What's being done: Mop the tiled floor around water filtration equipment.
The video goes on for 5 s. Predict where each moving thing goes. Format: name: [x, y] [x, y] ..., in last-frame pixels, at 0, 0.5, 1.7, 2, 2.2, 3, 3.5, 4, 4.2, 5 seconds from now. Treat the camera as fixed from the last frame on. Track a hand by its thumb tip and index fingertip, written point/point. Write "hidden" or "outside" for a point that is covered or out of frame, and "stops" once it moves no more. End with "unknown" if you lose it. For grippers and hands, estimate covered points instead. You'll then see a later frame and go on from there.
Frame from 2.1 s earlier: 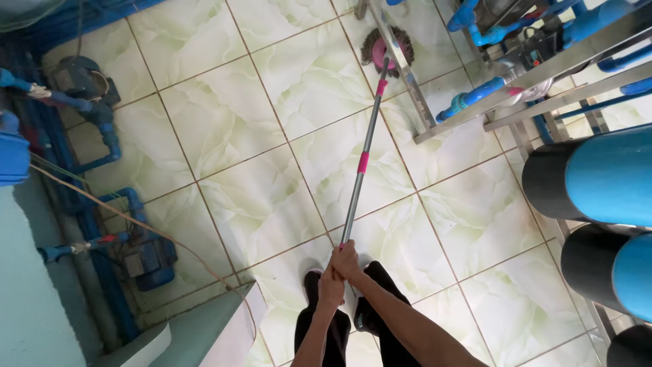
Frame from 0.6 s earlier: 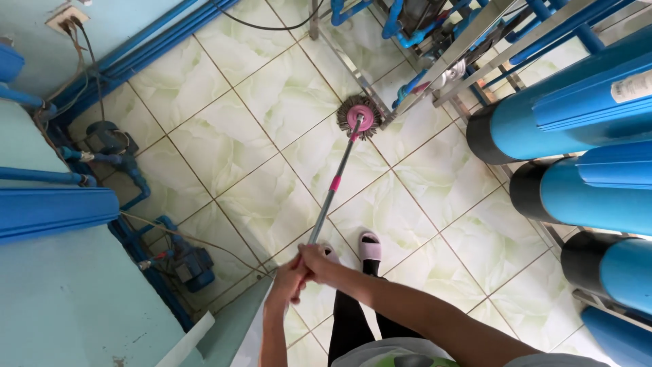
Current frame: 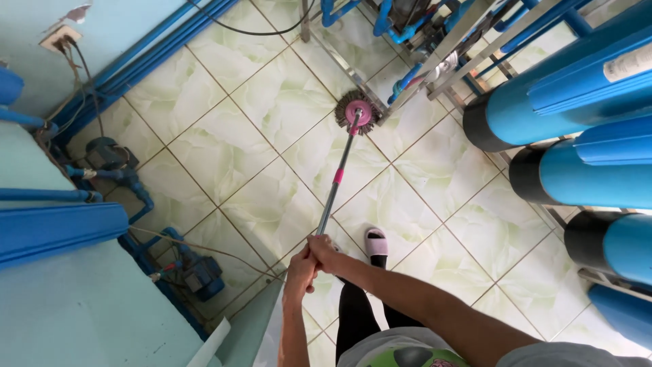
pink spin mop with metal handle: [338, 176] [335, 175] [418, 201] [417, 173] [412, 166] [429, 182] [521, 245] [498, 183] [499, 168] [511, 196]
left hand: [315, 248]/[319, 243] [320, 250]/[319, 244] [443, 247]/[420, 232] [424, 213]/[422, 216] [424, 210]/[417, 214] [448, 229]/[428, 216] [543, 300]/[514, 278] [509, 227]/[490, 211] [516, 218]/[505, 215] [537, 248]/[517, 231]
right hand: [308, 234]/[307, 245] [309, 234]/[309, 243] [447, 258]/[446, 251] [432, 222]/[432, 228] [440, 222]/[435, 215] [466, 246]/[457, 234] [559, 314]/[545, 302] [528, 242]/[522, 234] [515, 224]/[512, 222] [551, 252]/[538, 244]

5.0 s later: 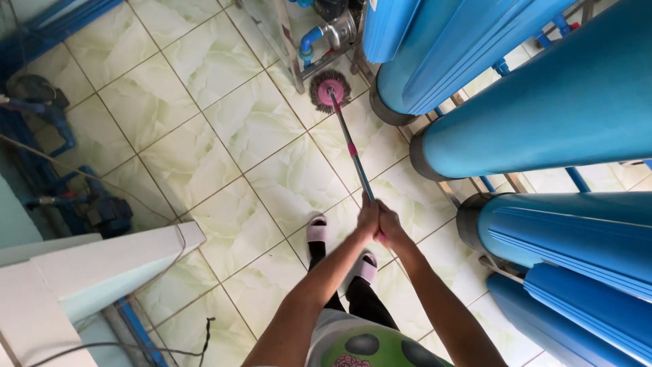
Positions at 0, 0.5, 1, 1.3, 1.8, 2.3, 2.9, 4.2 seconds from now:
pink spin mop with metal handle: [352, 150] [351, 163] [329, 193] [300, 158] [273, 132] [291, 218] [235, 192] [203, 203]
left hand: [373, 202]/[365, 188] [386, 208]/[374, 200] [370, 237]/[365, 232] [329, 202]/[323, 193] [301, 170]/[299, 163] [337, 251]/[325, 241] [274, 211]/[275, 206] [262, 198]/[261, 197]
right hand: [378, 205]/[372, 198] [389, 211]/[382, 203] [375, 242]/[367, 235] [335, 203]/[327, 200] [304, 167]/[298, 169] [339, 259]/[333, 249] [276, 210]/[280, 221] [259, 198]/[255, 196]

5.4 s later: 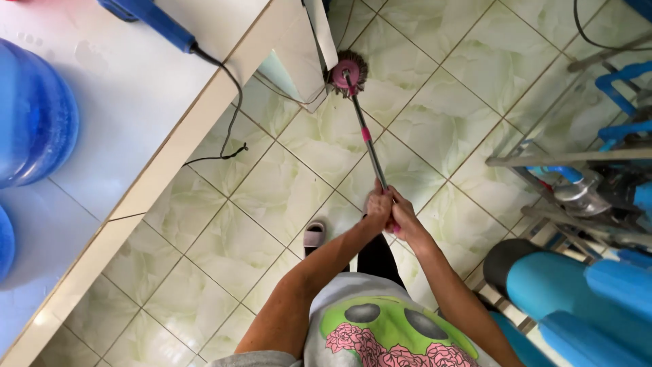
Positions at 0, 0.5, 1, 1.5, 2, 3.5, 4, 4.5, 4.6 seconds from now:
pink spin mop with metal handle: [366, 135] [338, 175] [299, 193] [288, 203] [250, 220] [284, 168] [262, 202] [285, 169] [291, 157]
left hand: [392, 192]/[378, 180] [350, 223]/[349, 211] [286, 239]/[289, 248] [279, 241]/[284, 239] [226, 264]/[235, 265] [263, 211]/[269, 218] [238, 248]/[244, 247] [270, 207]/[271, 210] [277, 191]/[276, 201]
right hand: [390, 195]/[383, 184] [349, 230]/[350, 226] [298, 253]/[295, 255] [275, 238]/[277, 242] [234, 257]/[238, 254] [273, 203]/[277, 199] [245, 238]/[249, 236] [273, 199]/[273, 200] [273, 196]/[273, 197]

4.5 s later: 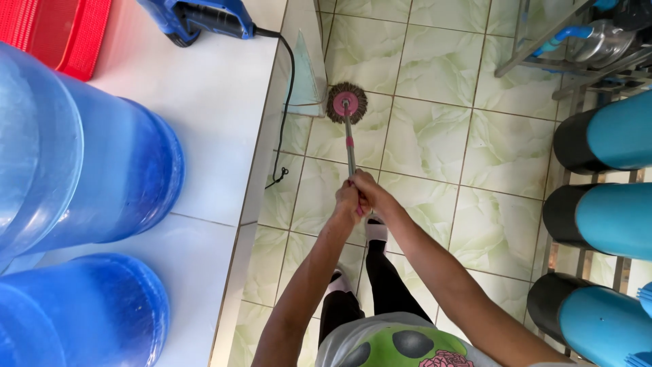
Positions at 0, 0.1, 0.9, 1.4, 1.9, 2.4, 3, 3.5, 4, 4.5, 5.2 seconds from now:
pink spin mop with metal handle: [349, 142] [348, 131] [353, 144] [355, 117] [350, 137] [356, 118] [354, 121] [353, 117] [348, 96] [347, 78] [362, 68]
left hand: [354, 181]/[357, 182] [350, 168]/[355, 176] [367, 174]/[364, 167] [360, 132]/[359, 132] [346, 182]/[345, 174] [357, 146]/[355, 139] [356, 151]/[357, 146] [358, 149]/[357, 143] [346, 124]/[346, 128] [350, 112]/[357, 115] [373, 113]/[371, 117]
right hand: [350, 177]/[350, 181] [347, 177]/[347, 179] [360, 166]/[363, 175] [354, 131]/[356, 137] [343, 173]/[345, 176] [354, 140]/[356, 147] [353, 146]/[356, 154] [353, 143]/[357, 152] [344, 131]/[345, 136] [353, 113]/[346, 123] [380, 96]/[379, 93]

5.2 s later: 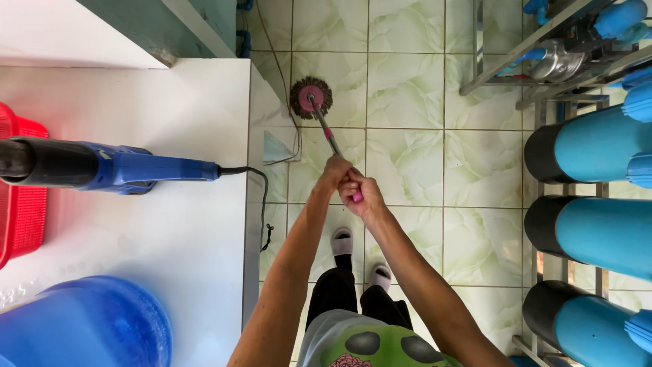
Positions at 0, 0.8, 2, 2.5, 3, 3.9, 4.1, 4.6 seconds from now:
pink spin mop with metal handle: [328, 134] [341, 222] [331, 195] [338, 229] [328, 187] [333, 215] [332, 195] [351, 225]
left hand: [346, 166]/[345, 170] [359, 246]/[346, 239] [349, 226]/[343, 225] [355, 259]/[353, 262] [347, 211]/[342, 215] [348, 231]/[345, 237] [347, 216]/[342, 220] [356, 255]/[351, 247]
right hand: [351, 171]/[350, 169] [366, 280]/[365, 277] [356, 241]/[352, 250] [361, 270]/[358, 279] [350, 230]/[349, 238] [350, 257]/[349, 266] [350, 236]/[350, 245] [366, 278]/[361, 285]

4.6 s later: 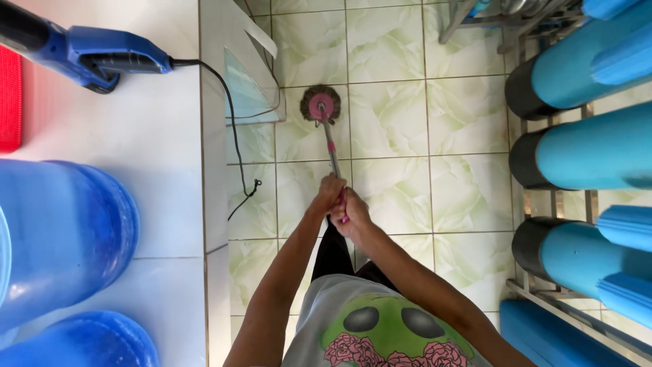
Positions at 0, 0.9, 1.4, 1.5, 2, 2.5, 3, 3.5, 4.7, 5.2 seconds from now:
pink spin mop with metal handle: [331, 147] [358, 104] [392, 180] [401, 193] [419, 159] [432, 141] [457, 147] [458, 180] [475, 184] [488, 172]
left hand: [341, 182]/[336, 176] [368, 146]/[363, 148] [397, 217]/[393, 214] [406, 227]/[400, 226] [422, 198]/[415, 194] [429, 181]/[422, 174] [446, 182]/[439, 176] [437, 225]/[433, 214] [435, 221]/[434, 205] [447, 206]/[450, 187]
right hand: [346, 190]/[341, 195] [375, 146]/[373, 153] [407, 233]/[402, 238] [415, 244]/[411, 251] [432, 209]/[428, 215] [445, 191]/[443, 196] [459, 193]/[456, 197] [449, 242]/[449, 233] [448, 228]/[442, 229] [453, 212]/[443, 215]

